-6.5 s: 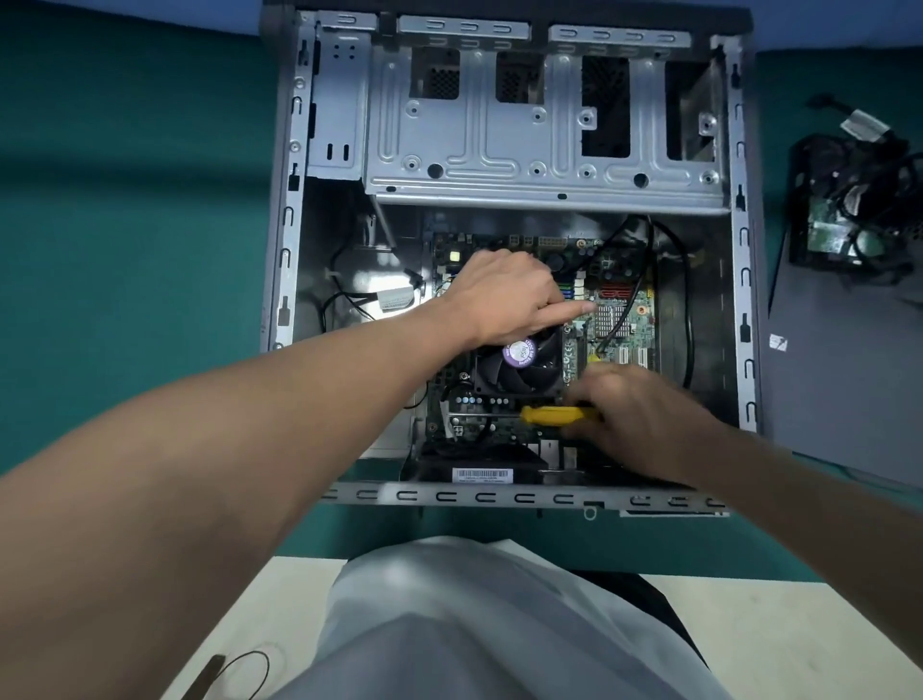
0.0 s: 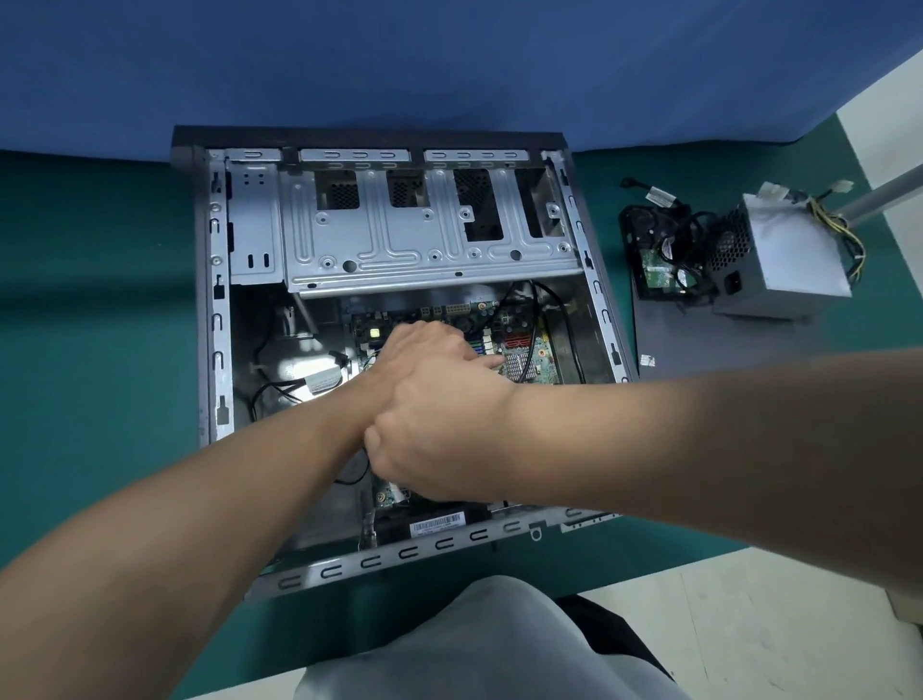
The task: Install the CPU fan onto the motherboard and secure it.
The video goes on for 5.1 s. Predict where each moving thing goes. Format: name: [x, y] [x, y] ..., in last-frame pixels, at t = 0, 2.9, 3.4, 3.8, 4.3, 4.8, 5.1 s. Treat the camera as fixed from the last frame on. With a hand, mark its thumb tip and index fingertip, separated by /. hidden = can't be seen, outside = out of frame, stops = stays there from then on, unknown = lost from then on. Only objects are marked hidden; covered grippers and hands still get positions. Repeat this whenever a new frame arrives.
yellow-handled screwdriver: hidden [451, 414] [614, 311] [643, 313] [622, 339] [612, 362] [612, 362]
green RAM stick: hidden [613, 322] [613, 322] [613, 322] [613, 322] [614, 323] [594, 332]

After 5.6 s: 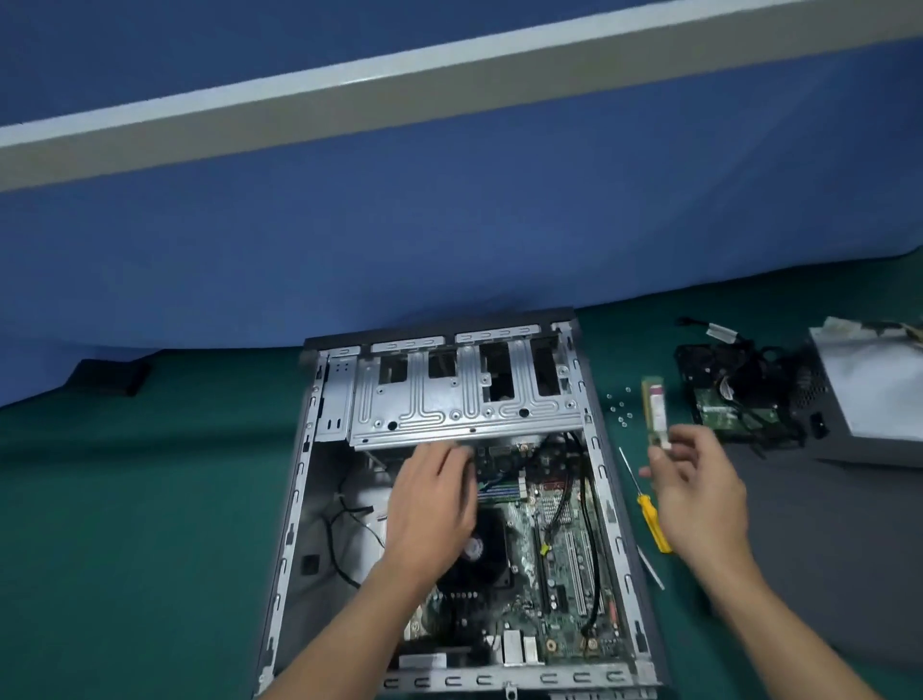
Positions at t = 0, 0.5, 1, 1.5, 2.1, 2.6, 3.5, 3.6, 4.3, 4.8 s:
green RAM stick: [655, 413] [503, 465] [494, 473] [538, 456] [497, 463] [442, 477] [451, 479] [452, 479] [472, 475] [476, 478]
left hand: [472, 476]/[471, 458] [426, 492]/[421, 475] [424, 496]/[424, 476] [421, 491]/[423, 479] [419, 490]/[424, 481] [403, 480]/[410, 478] [426, 472]/[419, 490] [429, 472]/[432, 477] [415, 475]/[427, 477] [419, 476]/[429, 478]
right hand: [653, 449]/[657, 435] [506, 473]/[497, 468] [525, 479]/[517, 487] [531, 472]/[540, 487] [504, 468]/[506, 489] [466, 469]/[473, 477] [474, 475]/[467, 473] [475, 473]/[466, 474] [523, 461]/[507, 458] [524, 465]/[516, 464]

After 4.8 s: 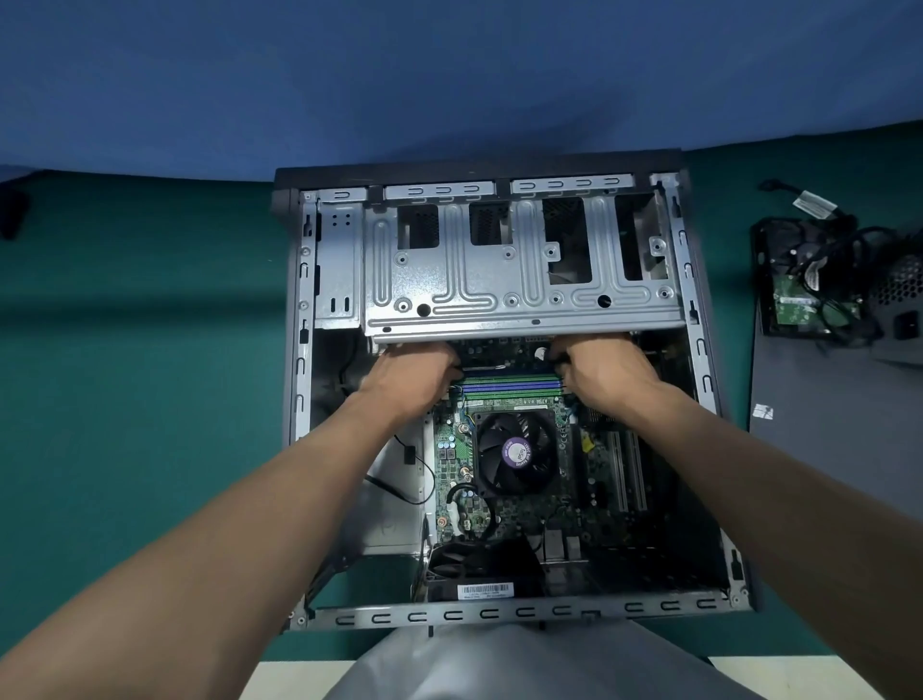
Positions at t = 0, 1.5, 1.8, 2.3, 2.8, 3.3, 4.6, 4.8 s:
left hand: [439, 366]/[449, 367] [435, 371]/[437, 387] [431, 371]/[440, 383] [434, 374]/[448, 377] [463, 361]/[451, 376] [444, 371]/[443, 379] [434, 368]/[443, 383] [455, 380]/[446, 385]
right hand: [574, 360]/[559, 356] [577, 365]/[565, 380] [582, 370]/[572, 388] [584, 373]/[566, 389] [557, 362]/[564, 379] [550, 362]/[578, 373] [564, 362]/[577, 367] [567, 421]/[571, 413]

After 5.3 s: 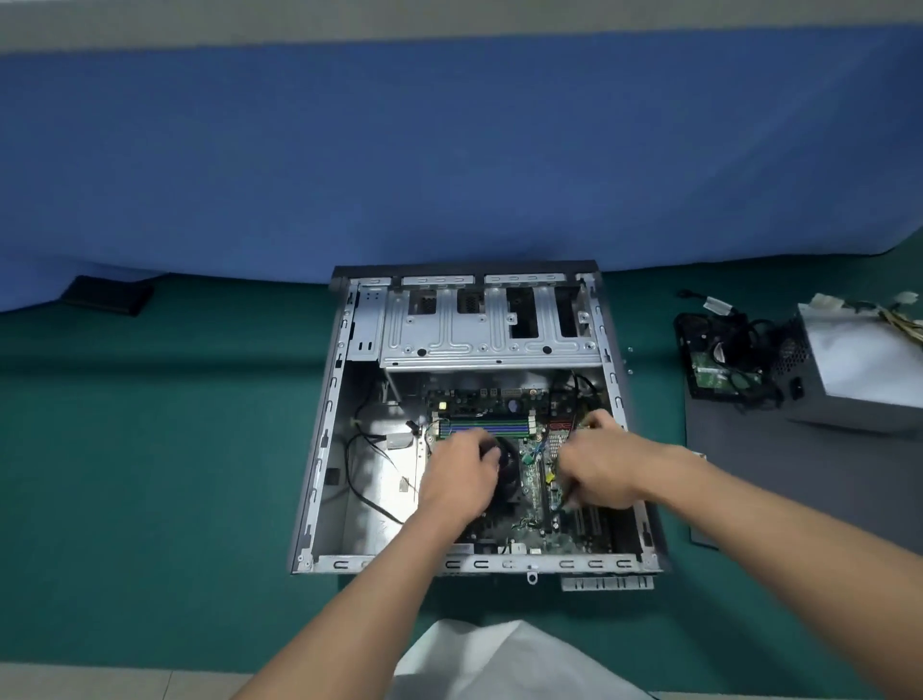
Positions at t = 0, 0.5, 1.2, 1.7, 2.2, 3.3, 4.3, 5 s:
long black cable: [580, 419] [552, 402] [604, 485] [606, 476] [606, 472] [608, 482] hidden hidden
left hand: [495, 445]/[493, 437] [516, 448]/[534, 455] [558, 509]/[557, 508] [581, 507]/[591, 519] [589, 503]/[603, 506] [593, 504]/[606, 499] [598, 516]/[593, 508] [592, 513]/[593, 521]
right hand: [568, 484]/[574, 490] [541, 405]/[537, 380] [636, 408]/[637, 408] [619, 402]/[633, 426] stops

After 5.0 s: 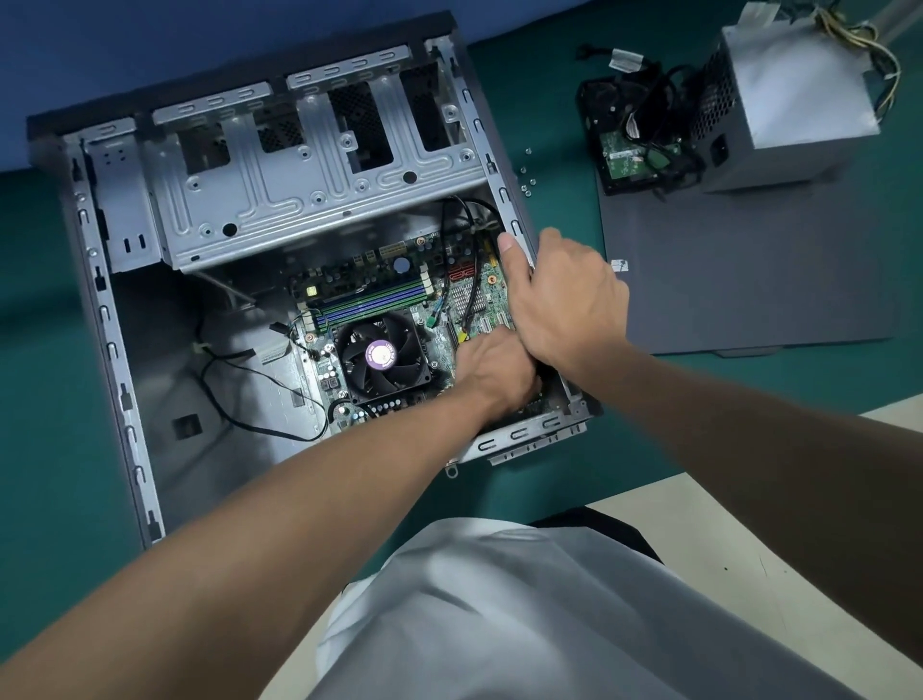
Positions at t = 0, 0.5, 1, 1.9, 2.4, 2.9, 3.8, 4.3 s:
black cable with yellow connector: [473, 292] [473, 292] [473, 292] [472, 248] [468, 234] [464, 227] [483, 218] [483, 219]
left hand: [515, 365]/[516, 374] [520, 367]/[515, 365] [516, 363]/[519, 365] [457, 297]/[463, 289] [481, 254]/[474, 255] [460, 248]/[456, 262] [497, 244]/[493, 224] [501, 246]/[489, 227]

